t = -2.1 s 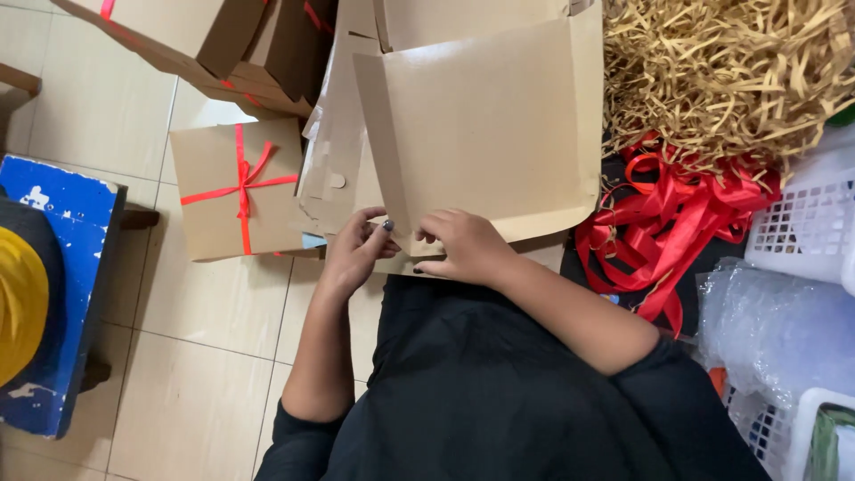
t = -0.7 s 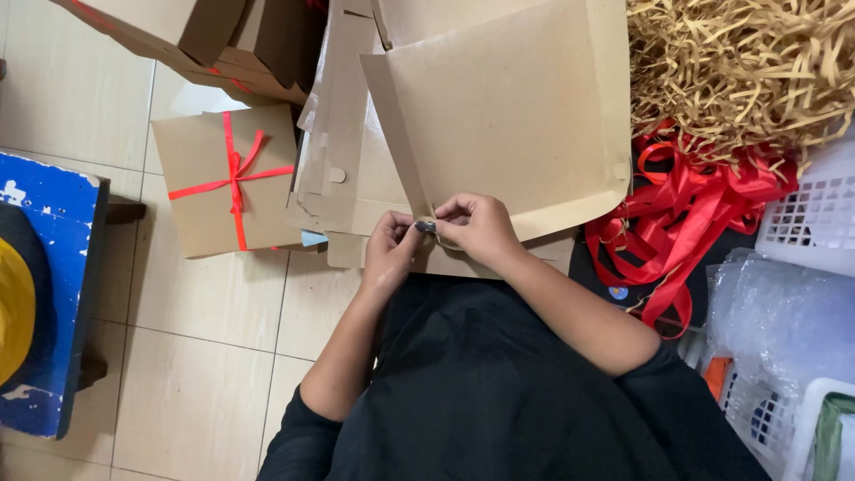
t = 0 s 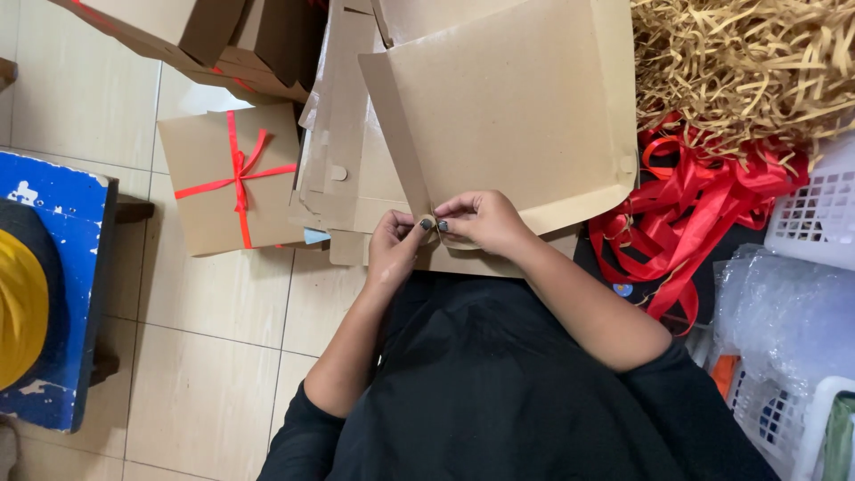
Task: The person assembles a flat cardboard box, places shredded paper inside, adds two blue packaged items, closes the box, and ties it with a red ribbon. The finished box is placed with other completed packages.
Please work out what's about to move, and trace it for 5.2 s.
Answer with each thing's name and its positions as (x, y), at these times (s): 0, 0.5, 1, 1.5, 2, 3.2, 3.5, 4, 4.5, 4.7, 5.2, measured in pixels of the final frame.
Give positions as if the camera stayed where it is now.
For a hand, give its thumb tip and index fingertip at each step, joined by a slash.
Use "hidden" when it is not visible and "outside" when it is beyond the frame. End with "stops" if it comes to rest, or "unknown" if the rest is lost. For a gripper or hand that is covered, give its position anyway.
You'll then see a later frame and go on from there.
brown cardboard box with hinged lid: (500, 91) (502, 87) (492, 75) (472, 47) (470, 40) outside outside outside (447, 58) (443, 53) (455, 58)
left hand: (428, 225)/(419, 223) (442, 231)/(430, 224) (418, 232)/(411, 232) (425, 188)/(399, 135) (420, 177)/(385, 129) (489, 156)/(465, 107) (565, 201)/(555, 112) (620, 131)/(607, 132) (360, 203)/(367, 187) (382, 188)/(370, 153) (558, 140)/(547, 67)
right hand: (444, 226)/(439, 213) (448, 225)/(441, 211) (489, 177)/(484, 144) (547, 83)/(585, 26) (585, 51)/(586, 35) (596, 120)/(609, 91) (806, 154)/(765, 121) (719, 155)/(759, 104) (791, 105)/outside (796, 29)/(851, 18) (822, 32)/outside

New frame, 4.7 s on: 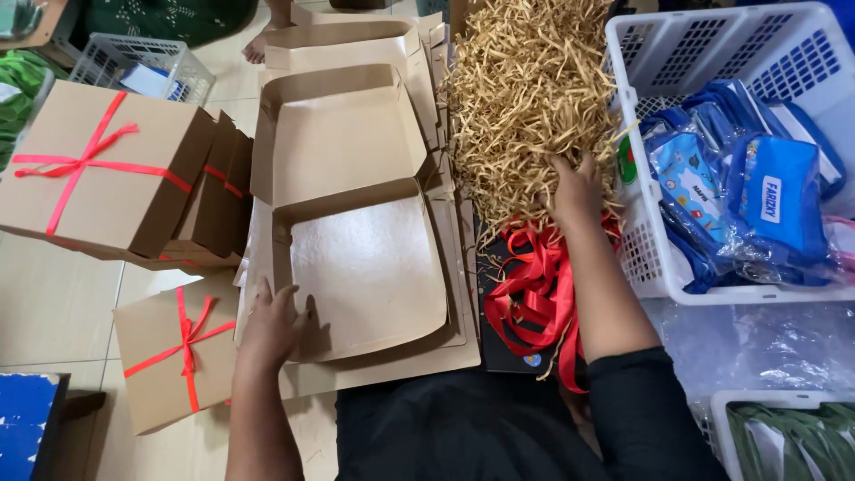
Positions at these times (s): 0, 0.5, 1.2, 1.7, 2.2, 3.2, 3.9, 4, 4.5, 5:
large bunch of shredded paper: hidden hidden (510, 179) (512, 165) (475, 152) (204, 158) (371, 273) (368, 271) (358, 263) (356, 265)
left hand: (308, 314)/(297, 288) (412, 249)/(393, 207) (474, 175)/(475, 179) (488, 180)/(469, 162) (422, 137)/(405, 128) (189, 187)/(179, 161) (379, 308)/(393, 293) (367, 304)/(382, 282) (350, 315)/(353, 293) (346, 314)/(359, 302)
right hand: (551, 163)/(583, 152) (561, 162)/(557, 145) (528, 226)/(551, 155) (565, 170)/(556, 161) (570, 151)/(565, 144) (556, 173)/(569, 128) (405, 288)/(378, 275) (410, 302)/(376, 265) (399, 278)/(377, 240) (394, 250)/(370, 228)

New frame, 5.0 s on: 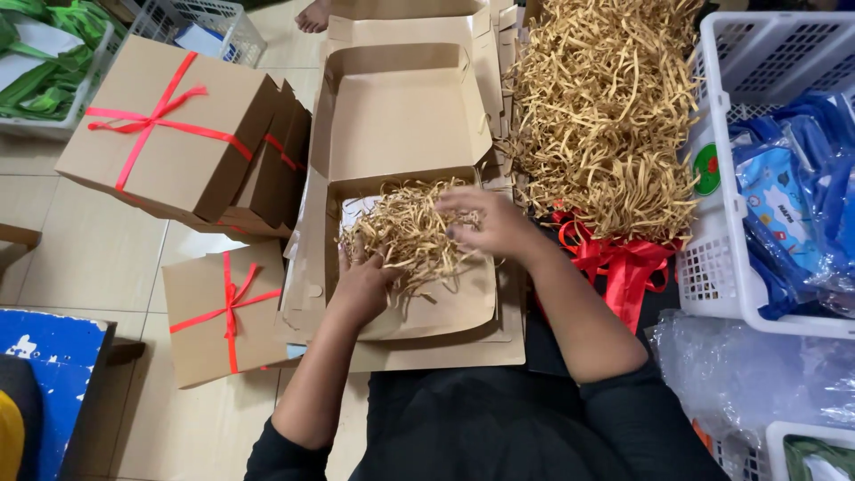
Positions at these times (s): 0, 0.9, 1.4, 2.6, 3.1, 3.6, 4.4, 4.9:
large bunch of shredded paper: (409, 238) (416, 236) (416, 234) (420, 251) (420, 251) (420, 251) (404, 244) (406, 248)
small bunch of shredded paper: hidden hidden hidden (579, 233) (523, 203) (431, 260) (410, 270) hidden
left hand: (391, 286)/(404, 276) (390, 273)/(357, 191) (365, 270)/(389, 255) (582, 244)/(591, 194) (498, 189)/(501, 183) (410, 265)/(414, 241) (397, 291)/(397, 259) (407, 308)/(397, 247)
right hand: (455, 226)/(434, 201) (570, 149)/(561, 137) (463, 295)/(441, 270) (564, 250)/(570, 229) (601, 201)/(598, 186) (628, 190)/(653, 138) (448, 278)/(440, 258) (451, 304)/(436, 276)

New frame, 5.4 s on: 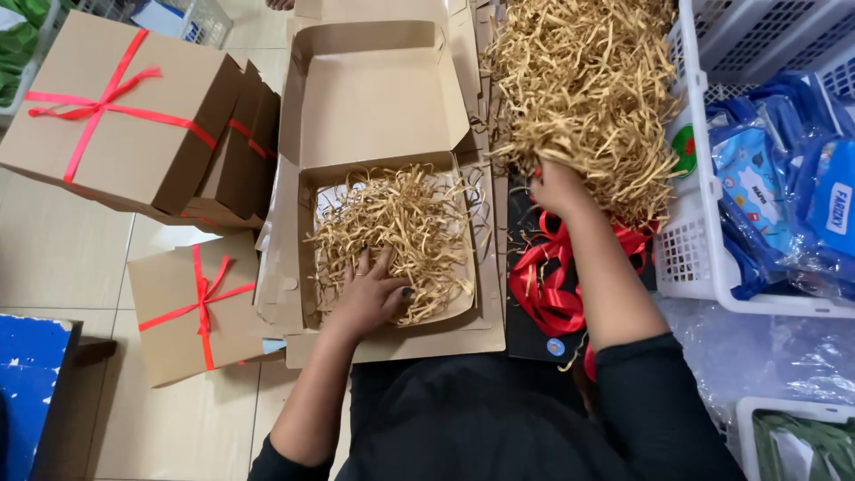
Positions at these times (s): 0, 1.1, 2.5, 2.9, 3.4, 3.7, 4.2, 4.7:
left hand: (405, 293)/(409, 285) (382, 285)/(385, 256) (365, 284)/(381, 268) (436, 255)/(421, 193) (418, 240)/(428, 210) (426, 241)/(424, 219) (373, 257)/(363, 227) (349, 273)/(328, 216)
right hand: (529, 187)/(533, 154) (477, 200)/(477, 149) (448, 219)/(437, 194) (450, 211)/(440, 203) (610, 100)/(622, 91) (755, 2)/outside (491, 195)/(477, 180) (462, 201)/(446, 162)

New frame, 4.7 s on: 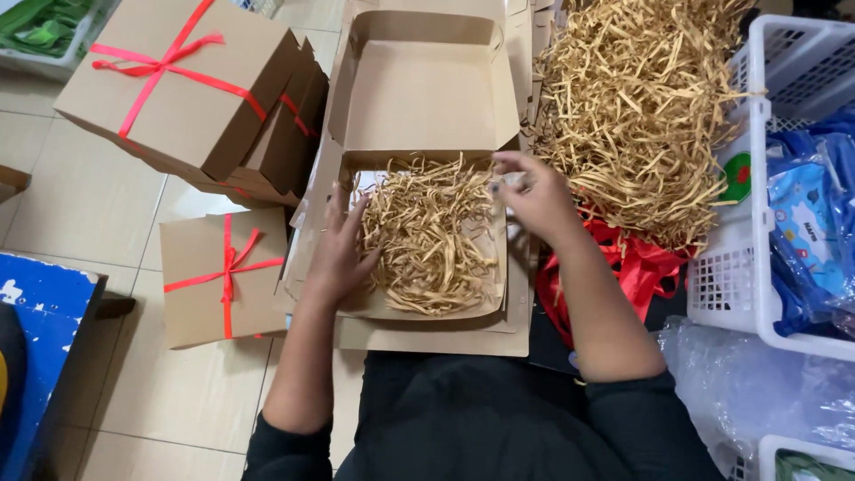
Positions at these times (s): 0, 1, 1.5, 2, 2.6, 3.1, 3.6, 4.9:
left hand: (379, 255)/(367, 196) (471, 242)/(471, 217) (400, 245)/(406, 226) (394, 286)/(402, 240) (406, 274)/(406, 216) (342, 266)/(328, 225) (361, 269)/(350, 238) (468, 247)/(461, 202)
right hand: (503, 195)/(492, 155) (663, 133)/(664, 132) (575, 176)/(579, 144) (450, 279)/(454, 205) (458, 288)/(449, 214) (523, 221)/(522, 194) (503, 203)/(497, 192) (835, 293)/outside

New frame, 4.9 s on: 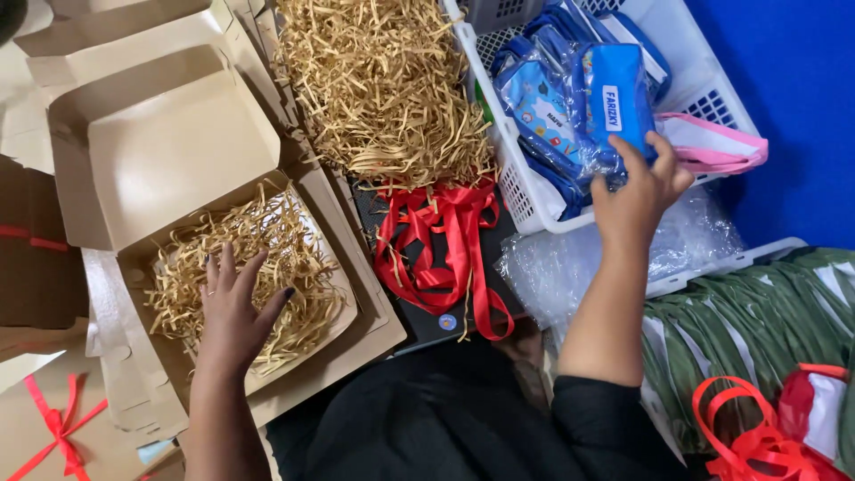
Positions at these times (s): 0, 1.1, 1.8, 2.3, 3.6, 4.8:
blue packaged pouch labeled FARIZKY: (612, 110) (216, 269) (225, 257) (224, 257) (207, 259) (207, 259)
light blue patterned packaged pouch: hidden hidden hidden hidden (601, 116) (242, 287)
left hand: (295, 292)/(267, 252) (188, 294)/(131, 287) (261, 274)/(225, 238) (256, 274)/(227, 238) (226, 333)/(205, 315) (209, 311)/(140, 299)
right hand: (604, 179)/(614, 140) (280, 248)/(267, 205) (258, 273)/(243, 226) (255, 270)/(244, 229) (593, 161)/(608, 132) (271, 262)/(274, 214)

